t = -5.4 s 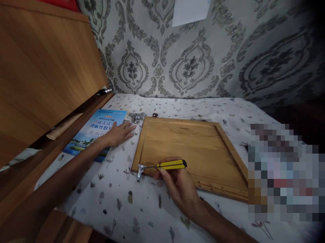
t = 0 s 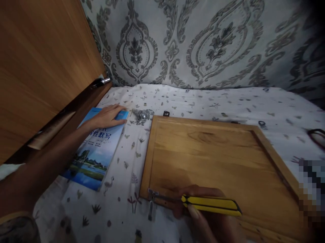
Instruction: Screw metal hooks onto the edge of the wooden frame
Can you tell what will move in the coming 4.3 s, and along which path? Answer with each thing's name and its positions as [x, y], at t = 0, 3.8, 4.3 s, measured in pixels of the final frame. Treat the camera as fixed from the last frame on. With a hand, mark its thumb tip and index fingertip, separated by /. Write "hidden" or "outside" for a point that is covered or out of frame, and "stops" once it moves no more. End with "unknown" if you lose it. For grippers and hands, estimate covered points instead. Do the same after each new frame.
left hand: [126, 121]/[127, 110] [118, 140]/[124, 135] [112, 135]/[118, 132]

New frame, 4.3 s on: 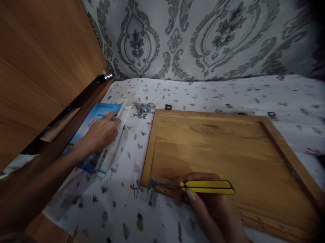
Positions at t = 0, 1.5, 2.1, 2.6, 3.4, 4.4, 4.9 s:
yellow and black screwdriver: [196, 186] [194, 187] [192, 185] [189, 185] [191, 189] [189, 188] [188, 189]
left hand: [115, 128]/[121, 126] [127, 125]/[129, 126] [99, 129]/[91, 124] [107, 146]/[97, 134] [99, 153]/[95, 142] [81, 158]/[64, 166] [64, 152]/[54, 153]
right hand: [187, 188]/[184, 179] [187, 189]/[183, 186] [187, 191]/[183, 184] [185, 191]/[182, 184] [189, 200]/[184, 193] [186, 201]/[181, 191] [188, 203]/[181, 192]

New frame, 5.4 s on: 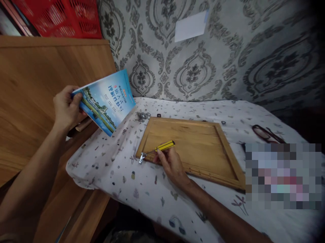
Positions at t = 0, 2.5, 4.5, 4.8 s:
blue paperback book: [107, 101] [149, 103] [162, 104] [156, 104]
left hand: [81, 93]/[84, 91] [139, 90]/[139, 91] [145, 98]/[145, 94] [142, 100]/[142, 100]

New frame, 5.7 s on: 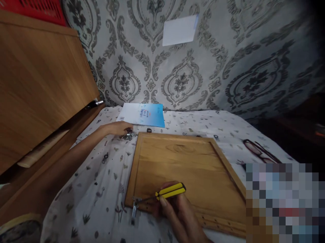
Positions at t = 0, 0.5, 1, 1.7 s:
left hand: [124, 131]/[131, 132] [120, 133]/[132, 128] [99, 170]/[108, 163] [117, 137]/[121, 137]

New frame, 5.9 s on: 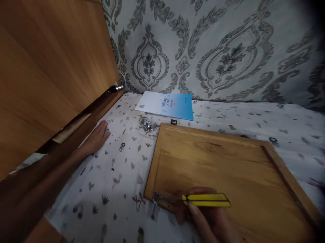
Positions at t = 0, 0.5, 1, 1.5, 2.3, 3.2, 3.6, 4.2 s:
left hand: [108, 130]/[107, 120] [133, 145]/[137, 136] [145, 145]/[145, 140] [148, 138]/[145, 136] [149, 135]/[146, 130] [146, 125]/[143, 121] [150, 121]/[148, 116] [145, 130]/[145, 131]
right hand: [189, 201]/[185, 195] [189, 205]/[186, 197] [191, 209]/[184, 202] [191, 209]/[183, 203] [192, 211]/[183, 205] [191, 209]/[183, 203] stops

